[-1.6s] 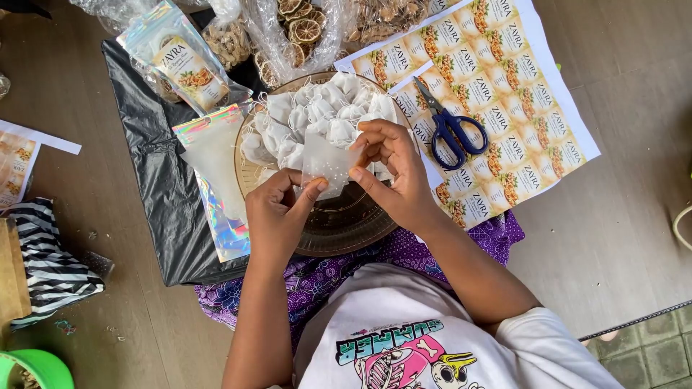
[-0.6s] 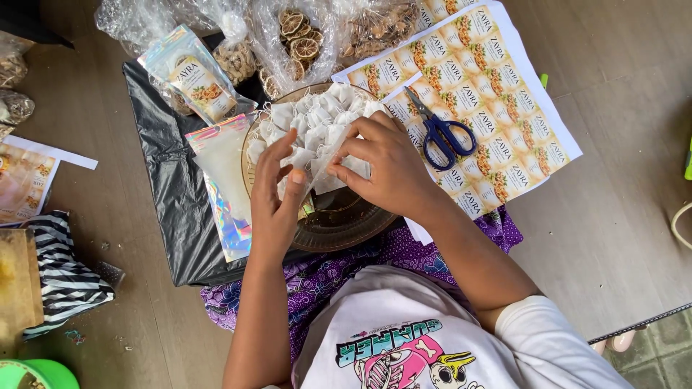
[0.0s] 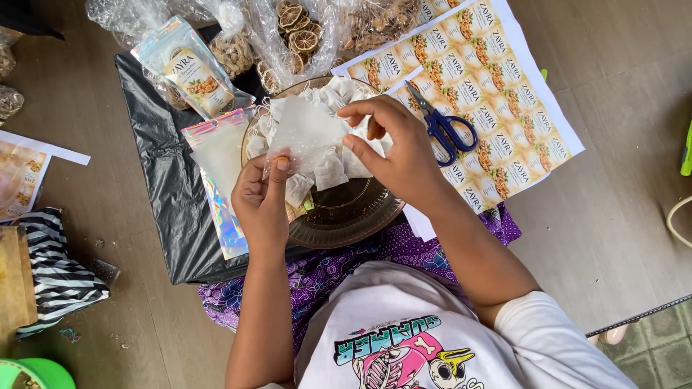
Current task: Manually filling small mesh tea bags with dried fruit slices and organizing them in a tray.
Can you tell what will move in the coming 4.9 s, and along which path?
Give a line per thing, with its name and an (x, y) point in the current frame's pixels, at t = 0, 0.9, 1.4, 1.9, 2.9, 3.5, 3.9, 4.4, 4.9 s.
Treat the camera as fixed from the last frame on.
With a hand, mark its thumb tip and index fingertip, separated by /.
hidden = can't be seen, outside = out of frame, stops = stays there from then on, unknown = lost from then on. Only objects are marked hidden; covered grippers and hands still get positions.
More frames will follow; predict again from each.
small translucent sachet: (306, 134) (295, 136) (321, 126) (315, 129) (309, 136) (268, 132) (257, 139) stops
left hand: (280, 160)/(284, 156) (277, 160)/(282, 159) (292, 156)/(297, 152) (297, 152)/(299, 140) (297, 153)/(298, 148) (261, 146)/(264, 147) (243, 151)/(242, 147) (247, 145)/(251, 148) (253, 146)/(257, 146)
right hand: (345, 139)/(341, 113) (344, 183)/(341, 176) (351, 112)/(373, 103) (330, 108)/(352, 100) (310, 156)/(319, 152) (338, 84)/(331, 64) (288, 49)/(280, 38) (289, 64)/(287, 56) (293, 54)/(295, 37)

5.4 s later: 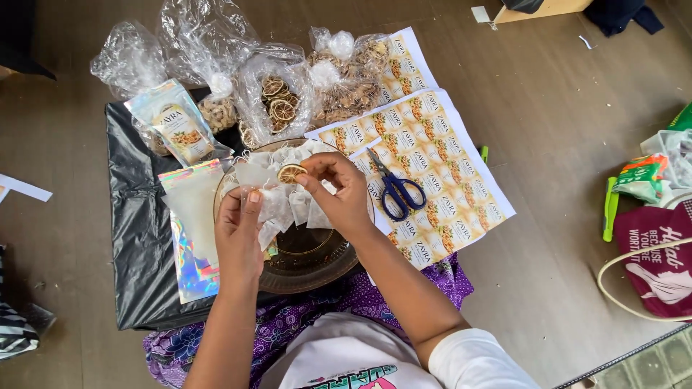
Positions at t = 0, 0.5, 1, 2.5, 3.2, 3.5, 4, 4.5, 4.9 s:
small translucent sachet: (257, 179) (273, 179) (276, 176) (282, 189) (288, 206) (290, 205) (299, 214) (317, 222) (321, 222)
dried citrus slice: (292, 173) (294, 182) (295, 182) (285, 206) (286, 213) (291, 211) (299, 220) (317, 225) (320, 225)
left hand: (256, 193)/(258, 192) (272, 195)/(272, 190) (277, 196)/(277, 185) (281, 199)/(286, 182) (273, 202)/(283, 189) (277, 201)/(285, 187) (294, 206)/(299, 202) (309, 209)/(317, 212) (310, 205)/(320, 208)
right hand: (299, 176)/(305, 164) (300, 182)/(302, 170) (301, 179)/(303, 169) (289, 196)/(290, 195) (286, 202)/(298, 197) (291, 198)/(298, 182) (289, 205)/(294, 186) (316, 197)/(320, 198) (319, 194)/(324, 198)

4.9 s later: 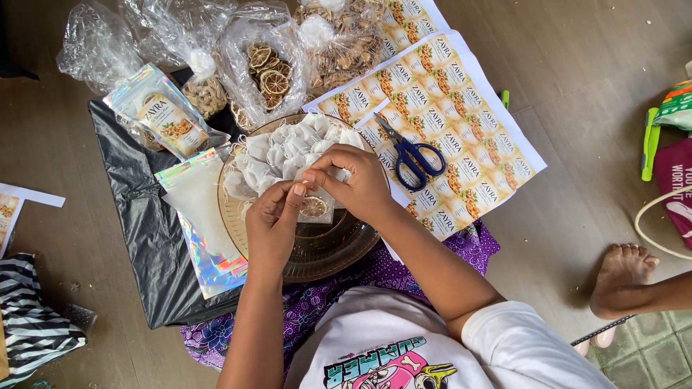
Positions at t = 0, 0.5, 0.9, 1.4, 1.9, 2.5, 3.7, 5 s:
small translucent sachet: (314, 203) (314, 203) (310, 197) (311, 198) (314, 200) (302, 196) (292, 181) (291, 195)
dried citrus slice: (313, 206) (312, 208) (308, 202) (310, 204) (314, 208) (299, 204) (289, 189) (289, 203)
left hand: (299, 187)/(310, 187) (296, 188)/(310, 189) (295, 187)/(301, 177) (301, 188)/(307, 185) (298, 187)/(304, 188) (275, 183)/(288, 182) (270, 179)/(276, 170) (269, 182)/(279, 174)
right hand: (306, 173)/(312, 177) (304, 175)/(309, 156) (301, 176)/(302, 169) (308, 172)/(312, 174) (334, 149)/(327, 158) (362, 104)/(362, 106) (299, 182)/(302, 163) (301, 184)/(302, 188)

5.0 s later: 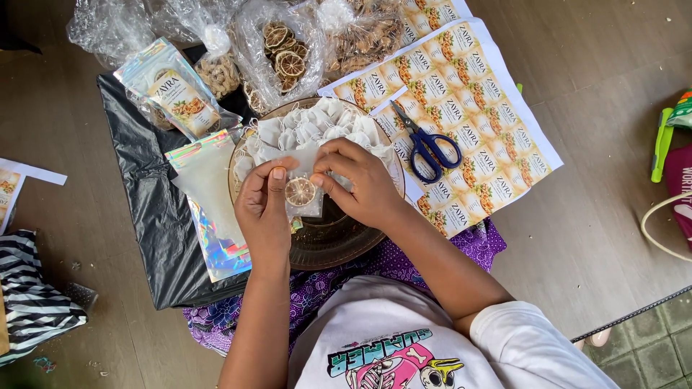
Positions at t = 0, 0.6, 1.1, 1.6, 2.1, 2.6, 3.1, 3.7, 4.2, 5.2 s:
small translucent sachet: (302, 184) (307, 174) (312, 173) (311, 177) (312, 179) (312, 183) (312, 196) (308, 195) (306, 182) (307, 176)
dried citrus slice: (299, 191) (305, 180) (312, 181) (313, 186) (313, 185) (312, 188) (311, 194) (307, 195) (306, 183) (307, 175)
left hand: (279, 170)/(290, 161) (291, 172)/(279, 157) (290, 174)/(288, 163) (293, 174)/(285, 156) (287, 177)/(282, 159) (287, 178)/(280, 159) (283, 183)/(286, 183) (286, 182)/(286, 187) (298, 177)/(302, 178) (286, 175)/(287, 178)
right hand: (313, 172)/(314, 176) (320, 166)/(316, 162) (328, 165)/(334, 137) (326, 171)/(328, 150) (330, 169)/(333, 148) (329, 171)/(332, 152) (329, 170)/(331, 169) (329, 170)/(328, 182) (334, 163)/(331, 154) (326, 169)/(337, 168)

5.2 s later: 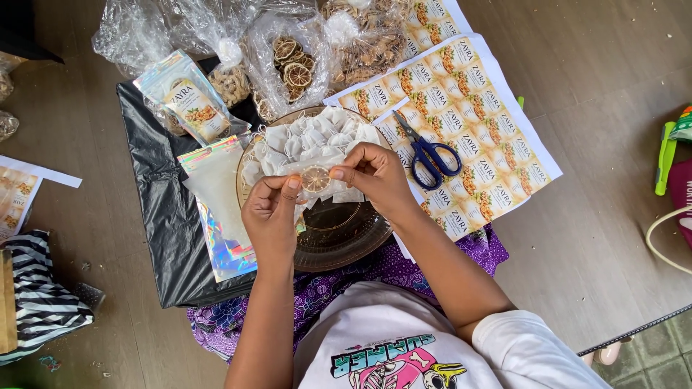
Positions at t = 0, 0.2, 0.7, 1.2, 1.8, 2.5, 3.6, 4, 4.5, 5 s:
dried citrus slice: (315, 179) (313, 180) (306, 183) (311, 182) (314, 178) (312, 181) (315, 173) (307, 167) (315, 167) (312, 172)
left hand: (295, 178)/(296, 181) (293, 177)/(294, 180) (318, 184)/(304, 179) (301, 179)/(302, 175) (297, 178)/(301, 163) (307, 182)/(301, 164) (304, 176)/(294, 155) (302, 179)/(299, 163) (290, 176)/(296, 177) (298, 177)/(300, 170)
right hand: (333, 174)/(344, 173) (332, 174)/(343, 173) (326, 181)/(336, 176) (330, 179)/(338, 174) (335, 171)/(342, 167) (333, 173)/(339, 170) (334, 167)/(344, 169) (330, 176)/(324, 152) (333, 170)/(338, 174) (321, 179)/(323, 170)

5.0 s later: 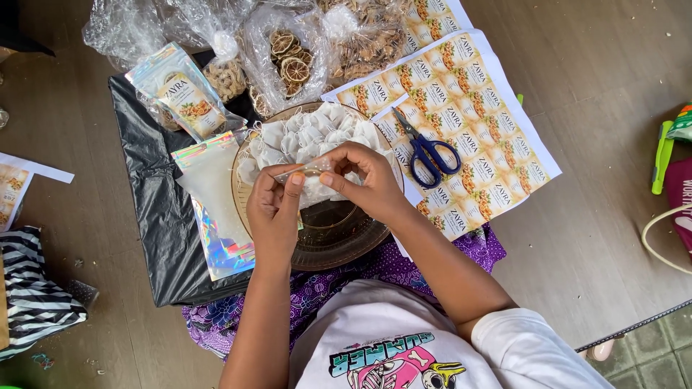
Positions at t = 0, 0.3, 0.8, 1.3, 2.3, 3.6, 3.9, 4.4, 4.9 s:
small translucent sachet: (309, 172) (312, 177) (318, 175) (311, 173) (313, 157) (311, 175) (315, 216) (322, 220) (294, 228)
dried citrus slice: (311, 170) (314, 170) (318, 169) (313, 166) (314, 158) (311, 175) (313, 221) (320, 221) hidden
left hand: (297, 174)/(300, 168) (308, 179)/(311, 177) (307, 178)/(307, 171) (296, 177)/(297, 176) (308, 179)/(296, 159) (293, 177)/(299, 161) (237, 180)/(230, 149) (181, 204)/(166, 191) (220, 211)/(201, 224)
right hand: (321, 177)/(322, 168) (322, 175)/(323, 173) (334, 160)/(329, 156) (331, 168)/(336, 169) (331, 163)/(327, 150) (328, 163)/(336, 170) (323, 201)/(320, 199) (321, 205)/(322, 194) (275, 232)/(275, 222)

